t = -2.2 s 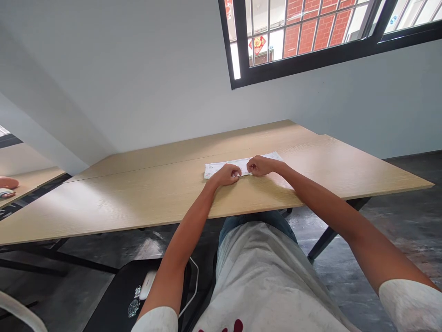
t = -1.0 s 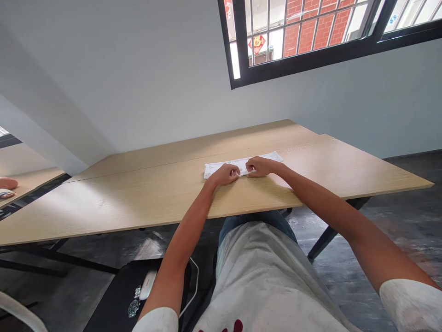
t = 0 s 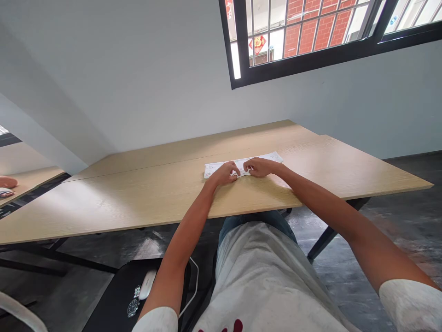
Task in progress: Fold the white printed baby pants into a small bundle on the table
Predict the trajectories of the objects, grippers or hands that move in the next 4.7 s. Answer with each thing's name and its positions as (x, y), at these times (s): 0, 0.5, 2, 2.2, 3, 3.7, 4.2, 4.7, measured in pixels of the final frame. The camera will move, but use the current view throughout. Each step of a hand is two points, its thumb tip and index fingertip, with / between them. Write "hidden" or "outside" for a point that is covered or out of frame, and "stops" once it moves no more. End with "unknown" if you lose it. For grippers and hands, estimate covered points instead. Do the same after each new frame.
left hand: (234, 177)/(240, 177) (232, 178)/(237, 177) (234, 164)/(237, 164) (234, 164)/(238, 164) (235, 174)/(237, 171) (238, 172)/(237, 176) (238, 177)/(234, 179) (240, 176)/(232, 166)
right hand: (252, 171)/(248, 173) (253, 174)/(249, 175) (249, 161)/(249, 163) (250, 162)/(248, 164) (248, 166)/(252, 167) (249, 170)/(247, 169) (253, 171)/(253, 168) (260, 164)/(258, 158)

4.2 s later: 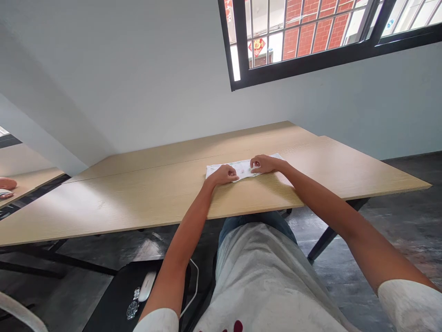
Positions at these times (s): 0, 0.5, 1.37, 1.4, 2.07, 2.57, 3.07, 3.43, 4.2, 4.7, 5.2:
white printed baby pants: (244, 168) (245, 168) (243, 169) (243, 169) (244, 168) (245, 169) (241, 168) (240, 176) (240, 176) (245, 188) (242, 179)
left hand: (238, 178)/(233, 180) (239, 177)/(231, 167) (241, 171)/(239, 167) (240, 172)/(238, 167) (238, 174)/(231, 165) (229, 172)/(230, 170) (237, 173)/(230, 174) (237, 178)/(235, 168) (240, 187)/(240, 169) (243, 196)/(245, 176) (239, 177)/(240, 169)
right hand: (253, 172)/(252, 169) (260, 165)/(258, 159) (243, 173)/(241, 165) (243, 173)/(242, 164) (254, 164)/(256, 156) (266, 167)/(264, 155) (252, 172)/(248, 171) (247, 184)/(245, 185) (260, 220)/(240, 197) (253, 223)/(241, 205) (241, 176)/(236, 169)

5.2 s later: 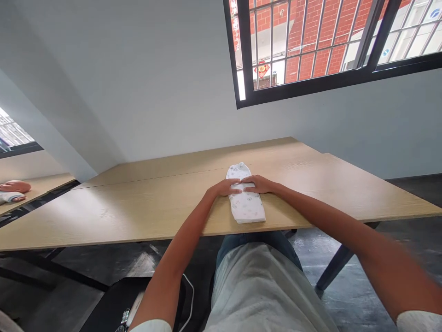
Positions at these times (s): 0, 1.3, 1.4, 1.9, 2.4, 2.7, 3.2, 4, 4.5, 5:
left hand: (242, 192)/(243, 182) (234, 183)/(235, 183) (233, 181)/(234, 181) (235, 181)/(235, 182) (236, 188)/(235, 186) (236, 189)/(230, 190) (236, 190)/(235, 186) (241, 190)/(243, 186) (239, 190)/(241, 187) (234, 191)/(236, 188)
right hand: (244, 190)/(239, 183) (251, 181)/(251, 181) (251, 179)/(251, 180) (252, 180)/(252, 180) (253, 185)/(251, 182) (253, 184)/(252, 184) (254, 186)/(251, 183) (248, 188)/(242, 181) (249, 187)/(242, 181) (255, 186)/(248, 181)

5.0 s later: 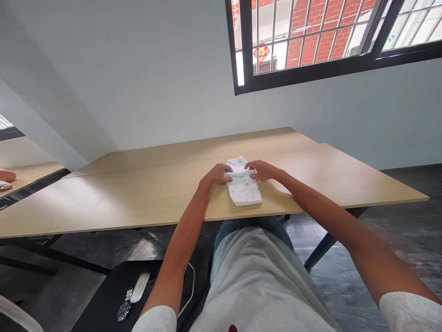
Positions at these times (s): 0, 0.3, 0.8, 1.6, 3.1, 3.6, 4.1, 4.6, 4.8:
left hand: (231, 180)/(233, 177) (229, 180)/(231, 176) (225, 180)/(228, 177) (224, 181)/(227, 175) (226, 184)/(227, 177) (230, 184)/(230, 181) (232, 184)/(225, 183) (237, 183)/(240, 179) (238, 183)/(240, 180)

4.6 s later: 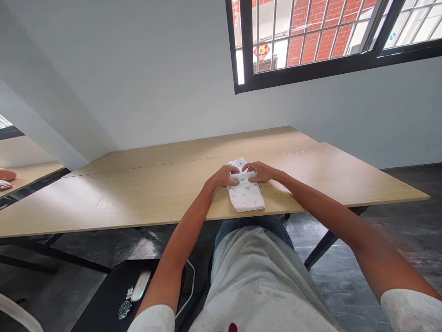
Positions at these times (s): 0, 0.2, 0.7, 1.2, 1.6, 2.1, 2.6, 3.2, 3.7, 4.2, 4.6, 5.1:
left hand: (237, 182)/(240, 178) (238, 182)/(240, 179) (240, 181)/(241, 179) (235, 183)/(234, 179) (232, 184)/(230, 179) (230, 184)/(229, 180) (226, 185)/(229, 179) (228, 184)/(222, 183) (227, 181)/(222, 182) (233, 182)/(226, 182) (234, 182)/(228, 182) (229, 173)/(226, 174)
right hand: (251, 180)/(243, 173) (249, 180)/(241, 174) (246, 180)/(238, 173) (251, 179)/(243, 172) (254, 179)/(245, 172) (256, 179)/(248, 172) (256, 179)/(249, 173) (255, 179)/(261, 175) (256, 177)/(263, 173) (251, 179)/(255, 178) (249, 180)/(252, 179) (251, 170)/(254, 171)

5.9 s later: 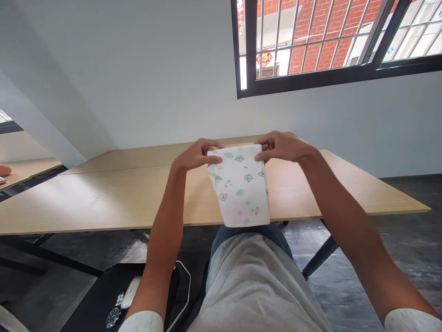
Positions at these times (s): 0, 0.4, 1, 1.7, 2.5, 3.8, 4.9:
left hand: (224, 162)/(226, 158) (226, 174)/(229, 171) (239, 184)/(241, 175) (236, 188)/(228, 187) (235, 195)/(234, 190) (235, 186)/(235, 189) (230, 188)/(233, 183)
right hand: (254, 161)/(251, 159) (251, 168)/(250, 165) (240, 180)/(236, 178) (238, 183)/(235, 180) (246, 190)/(244, 190) (242, 190)/(243, 191) (240, 187)/(242, 187)

